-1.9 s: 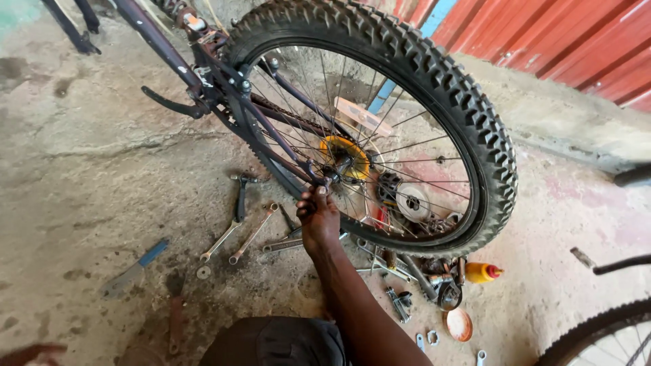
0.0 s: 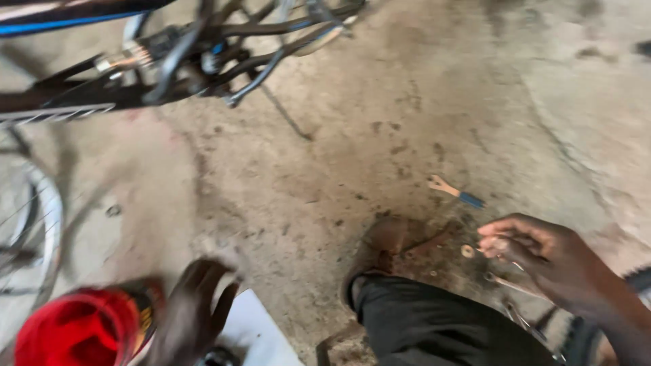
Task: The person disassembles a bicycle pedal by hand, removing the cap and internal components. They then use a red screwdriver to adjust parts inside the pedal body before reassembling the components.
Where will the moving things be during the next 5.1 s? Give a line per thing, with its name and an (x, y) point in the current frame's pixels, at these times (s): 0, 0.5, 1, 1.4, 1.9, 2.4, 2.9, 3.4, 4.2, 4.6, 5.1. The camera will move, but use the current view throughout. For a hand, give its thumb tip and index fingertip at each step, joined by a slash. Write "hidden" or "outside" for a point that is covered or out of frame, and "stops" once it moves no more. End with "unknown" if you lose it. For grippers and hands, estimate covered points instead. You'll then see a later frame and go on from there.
black bicycle pedal body: (219, 358) outside outside outside outside outside outside outside outside outside outside
dark metal pedal spindle: hidden (559, 327) (559, 327) (559, 327) (559, 327) (559, 327) (559, 327) (559, 327) (543, 312) (560, 306) outside
right hand: (499, 240)/(481, 238) outside outside (626, 365)/(614, 354) (537, 282)/(545, 281) (515, 286)/(530, 290) outside outside (538, 316)/(538, 325) (556, 308)/(553, 308) outside

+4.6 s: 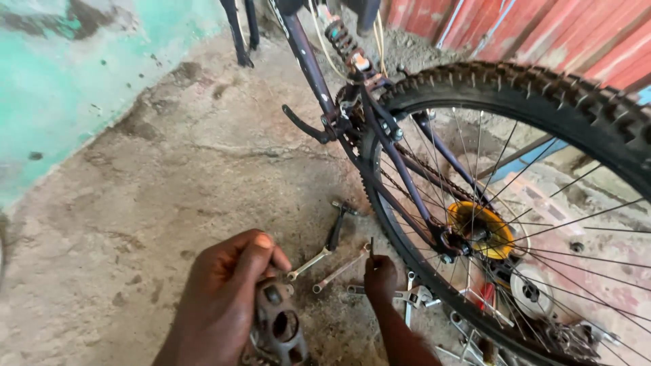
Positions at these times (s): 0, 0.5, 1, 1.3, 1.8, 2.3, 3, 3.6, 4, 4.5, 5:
black bicycle pedal body: (279, 324) outside outside outside outside outside (297, 251) (308, 292) (311, 312) (308, 327) (289, 269)
dark metal pedal spindle: (371, 254) (297, 266) (313, 281) (356, 262) (419, 263) (417, 311) (442, 241) (445, 301) (441, 320) (438, 335) (436, 332)
small metal pedal nut: hidden hidden hidden hidden hidden (333, 334) (366, 231) (350, 287) (343, 306) (344, 327) (348, 312)
left hand: (267, 235)/(287, 270) (223, 279)/(274, 273) outside (166, 349)/(268, 312) (284, 307)/(320, 338) (324, 328)/(329, 365) (297, 269)/(294, 232) (297, 314)/(291, 275) (302, 329)/(295, 300) (314, 339)/(298, 310) (315, 284)/(295, 270)
right hand: (369, 260)/(371, 260) (308, 303)/(284, 298) (330, 333)/(319, 319) (335, 309)/(322, 328) (352, 277)/(337, 251) (331, 359)/(311, 331) (377, 246)/(371, 235) (358, 305)/(359, 289) (346, 321)/(351, 311) (343, 342)/(349, 334) (357, 331)/(358, 316)

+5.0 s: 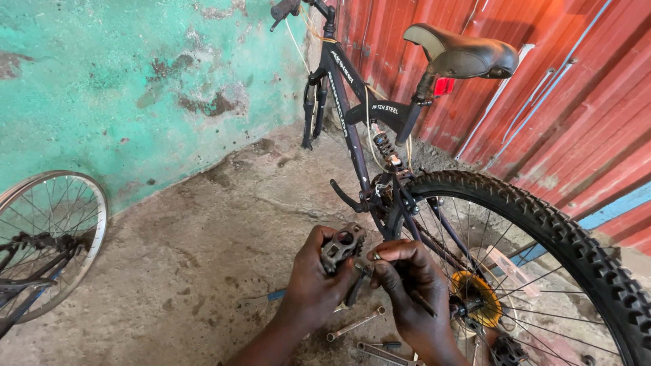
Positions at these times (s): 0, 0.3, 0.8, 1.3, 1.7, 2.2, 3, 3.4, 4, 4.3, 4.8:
black bicycle pedal body: (343, 247) (343, 268) (342, 292) (342, 307) (343, 311) (346, 304) (340, 290) (337, 304) stops
dark metal pedal spindle: (420, 301) (428, 294) (397, 313) (386, 325) (387, 328) (395, 322) (398, 279) (387, 294) (371, 315) (371, 314) (373, 306)
small metal pedal nut: (375, 256) (383, 253) (361, 291) (361, 295) (361, 299) (360, 304) hidden hidden hidden hidden hidden
left hand: (356, 258)/(346, 249) (352, 281)/(356, 262) (356, 305)/(353, 291) (364, 327)/(359, 306) (364, 332)/(363, 307) (363, 329)/(363, 300) (343, 292)/(339, 280) (326, 265)/(334, 292) (332, 268)/(342, 290) (332, 270)/(343, 291) (325, 267)/(337, 287)
right hand: (378, 266)/(380, 259) (389, 261)/(382, 247) (362, 294)/(356, 283) (355, 314)/(354, 303) (357, 319)/(356, 306) (361, 314)/(359, 296) (400, 289)/(399, 278) (382, 296)/(387, 297) (356, 321)/(354, 315) (352, 320)/(352, 312) (379, 312)/(377, 308)

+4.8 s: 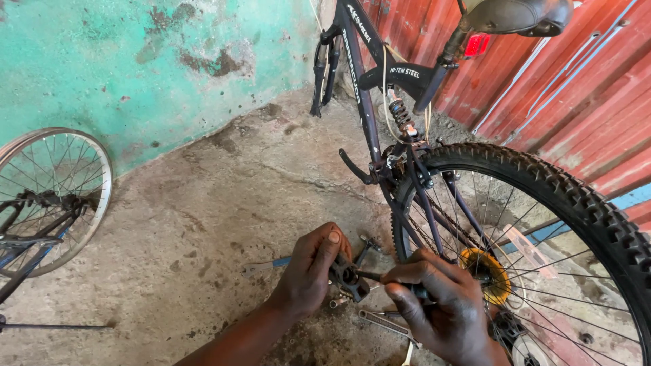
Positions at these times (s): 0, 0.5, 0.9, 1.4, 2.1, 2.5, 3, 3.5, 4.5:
black bicycle pedal body: (348, 277) (348, 279) (347, 280) (346, 274) (363, 230) (369, 229) (358, 247) (356, 246) (326, 212)
dark metal pedal spindle: (384, 281) (378, 292) (377, 291) (383, 280) (397, 246) (404, 243) (381, 231) (380, 232) (389, 242)
left hand: (334, 237)/(345, 258) (341, 243)/(346, 261) (338, 237)/(342, 261) (328, 234)/(337, 256) (349, 226)/(341, 205) (370, 247)/(358, 213) (367, 265)/(346, 246) (353, 240)/(350, 237) (317, 200)/(324, 201)
right hand: (391, 287)/(388, 282) (363, 293)/(364, 290) (360, 292)/(364, 289) (392, 290)/(389, 286) (381, 248)/(377, 246) (388, 244)/(385, 238) (375, 255)/(372, 244) (375, 254)/(373, 248) (412, 264)/(405, 250)

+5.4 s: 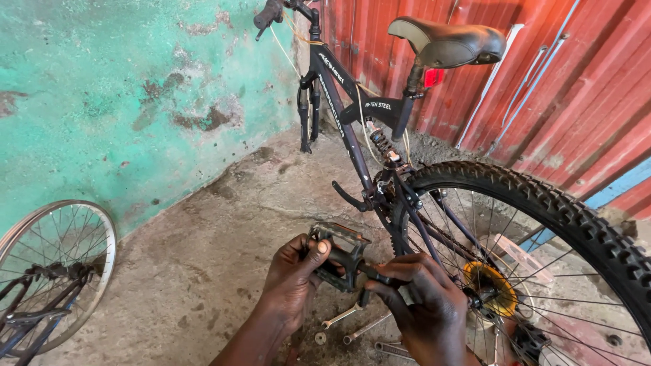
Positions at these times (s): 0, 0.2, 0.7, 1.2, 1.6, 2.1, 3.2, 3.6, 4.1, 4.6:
left hand: (327, 245)/(322, 252) (324, 242)/(313, 253) (324, 243)/(312, 253) (322, 241)/(309, 251) (326, 245)/(314, 254) (326, 243)/(317, 254) (328, 242)/(321, 255) (328, 245)/(318, 257) (330, 242)/(323, 253) (330, 242)/(325, 247)
right hand: (366, 284)/(380, 273) (374, 278)/(377, 267) (378, 274)/(381, 280) (375, 279)/(382, 266) (380, 271)/(383, 284) (375, 280)/(378, 269) (382, 271)/(379, 284) (363, 288)/(374, 266) (373, 275)/(378, 270) (379, 270)/(386, 291)

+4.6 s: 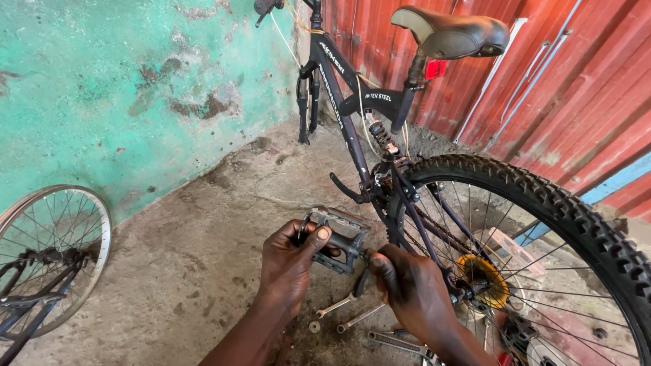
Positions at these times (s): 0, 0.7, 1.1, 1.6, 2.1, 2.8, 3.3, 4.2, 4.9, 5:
black bicycle pedal body: (334, 241) (334, 239) (334, 239) (335, 243) (329, 245) (325, 245) (326, 248) (322, 248) (324, 250) (326, 251)
dark metal pedal spindle: (368, 255) (371, 254) (372, 254) (370, 258) (364, 259) (364, 262) (359, 266) (355, 269) stops
left hand: (327, 230)/(322, 235) (328, 234)/(321, 236) (329, 235)/(320, 236) (330, 233)/(325, 234) (325, 231)/(314, 239) (322, 230)/(312, 238) (323, 235)/(311, 241) (317, 233)/(305, 241) (323, 238)/(315, 244) (324, 241)/(315, 246)
right hand: (375, 258)/(381, 279) (377, 267)/(373, 254) (374, 266)/(374, 253) (376, 258)/(377, 276) (367, 265)/(372, 268) (364, 273)/(372, 261) (361, 271)/(366, 292) (354, 280)/(360, 272) (362, 264)/(348, 304) (348, 284)/(356, 272)

